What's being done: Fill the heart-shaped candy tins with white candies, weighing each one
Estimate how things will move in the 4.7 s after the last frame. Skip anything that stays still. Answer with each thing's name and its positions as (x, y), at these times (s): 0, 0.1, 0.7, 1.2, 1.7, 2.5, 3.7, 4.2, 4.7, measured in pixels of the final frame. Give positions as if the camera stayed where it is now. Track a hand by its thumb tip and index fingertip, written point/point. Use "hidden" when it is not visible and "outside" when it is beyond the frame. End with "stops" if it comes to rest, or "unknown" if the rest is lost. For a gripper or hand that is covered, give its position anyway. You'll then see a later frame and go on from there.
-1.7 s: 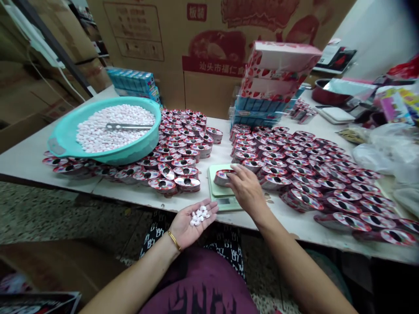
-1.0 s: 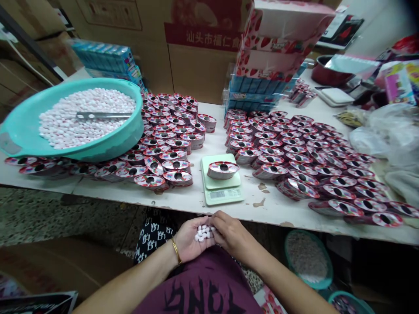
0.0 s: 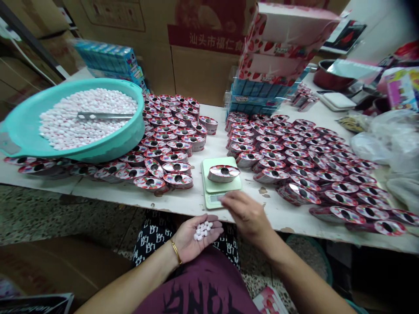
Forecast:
handful of white candies: (203, 230) (204, 230) (186, 225) (177, 226) (188, 211) (199, 236) (202, 227) hidden hidden
red and pink candy tin: (224, 174) (224, 174) (218, 173) (197, 154) stops
red and pink candy tin: (248, 159) (248, 159) (248, 159) (248, 159) (242, 158) (224, 169) (224, 169) (222, 170) (223, 131)
left hand: (207, 217)/(216, 218) (207, 217)/(216, 219) (190, 209)/(193, 214) (182, 210)/(184, 215) (195, 199)/(200, 194) (204, 218)/(210, 222) (207, 212)/(210, 221) (206, 194)/(204, 187) (220, 184)/(223, 177)
right hand: (227, 205)/(216, 199) (233, 184)/(223, 178) (222, 174)/(218, 161) (215, 153)/(212, 147) (245, 163)/(243, 162) (211, 235)/(209, 234) (253, 194)/(249, 185) (230, 173)/(223, 159) (229, 135)/(228, 124)

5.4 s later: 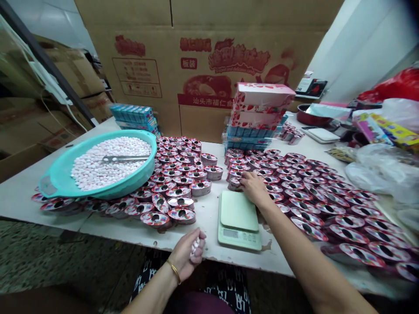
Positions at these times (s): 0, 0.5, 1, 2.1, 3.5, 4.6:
handful of white candies: (195, 246) (206, 257) (212, 283) (213, 263) (217, 276) (220, 282)
left hand: (199, 229)/(203, 235) (209, 245)/(216, 238) (217, 268)/(226, 260) (217, 248)/(227, 248) (221, 255)/(237, 260) (228, 262)/(234, 266)
right hand: (242, 184)/(242, 185) (240, 222)/(237, 217) (223, 284)/(218, 278) (248, 208)/(241, 203) (251, 212)/(244, 204) (230, 285)/(223, 280)

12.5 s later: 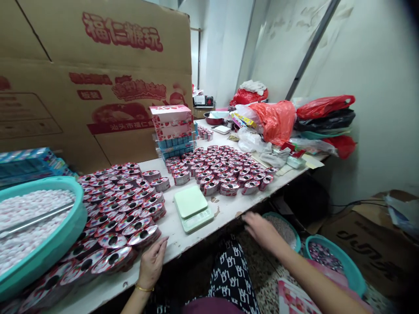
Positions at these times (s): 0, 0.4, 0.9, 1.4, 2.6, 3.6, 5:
handful of white candies: hidden hidden (164, 262) (175, 285) (171, 287) (177, 289) (176, 291)
red and pink candy tin: (229, 188) (227, 188) (187, 199) stops
left hand: (166, 247)/(168, 239) (166, 247)/(169, 239) (164, 244)/(169, 244) (177, 264)/(182, 268) (173, 267)/(183, 262) (179, 263)/(193, 262) (178, 276)/(183, 269)
right hand: (244, 218)/(242, 211) (227, 189)/(229, 191) (187, 206)/(186, 204) (181, 283)/(179, 284) (188, 194)/(185, 193) (180, 292)/(178, 291) (194, 201)/(189, 194)

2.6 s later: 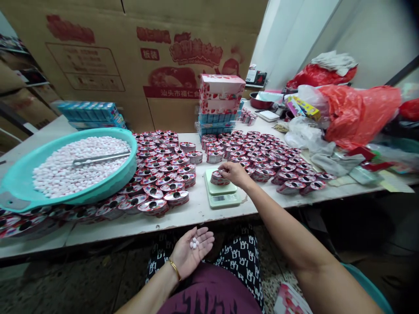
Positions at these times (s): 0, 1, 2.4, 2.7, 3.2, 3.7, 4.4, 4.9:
handful of white candies: (194, 243) (199, 248) (197, 248) (192, 248) (161, 247) (129, 246) (194, 230) hidden
red and pink candy tin: (220, 177) (220, 177) (221, 177) (219, 180) (123, 229) (117, 217) stops
red and pink candy tin: hidden hidden hidden hidden (239, 177) (241, 173) (222, 183) (224, 181)
left hand: (197, 229)/(207, 229) (204, 229)/(216, 232) (201, 238)/(205, 234) (195, 237)/(198, 233) (136, 234)/(133, 239) (135, 234)/(137, 231) (192, 217)/(200, 215) (192, 227)/(203, 227)
right hand: (222, 172)/(219, 170) (202, 251)/(200, 249) (227, 181)/(223, 173) (224, 182)/(219, 174) (132, 230)/(126, 225) (240, 176)/(237, 172) (220, 189)/(218, 186) (199, 249)/(196, 247)

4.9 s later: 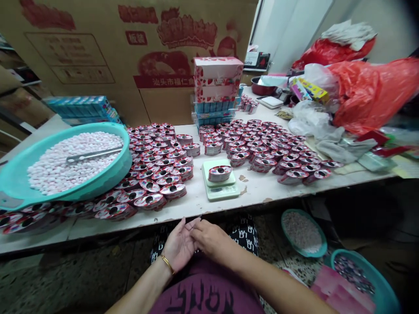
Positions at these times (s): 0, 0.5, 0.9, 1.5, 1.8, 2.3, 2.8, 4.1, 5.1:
handful of white candies: hidden hidden hidden (193, 239) (173, 236) (175, 229) (177, 222) hidden hidden
red and pink candy tin: (219, 173) (219, 173) (219, 173) (219, 173) (220, 172) (175, 204) (172, 201) stops
left hand: (188, 220)/(200, 219) (191, 223)/(201, 226) (191, 224)/(201, 225) (194, 223)/(195, 230) (174, 226)/(175, 227) (178, 224)/(180, 218) (179, 217)/(181, 212) (187, 217)/(201, 218) (94, 166)/(97, 162)
right hand: (195, 241)/(193, 239) (201, 229)/(195, 228) (222, 168)/(218, 166) (200, 230)/(195, 227) (226, 175)/(225, 161) (183, 208)/(176, 196) (240, 157)/(239, 159) (197, 237)/(196, 237) (227, 172)/(224, 171)

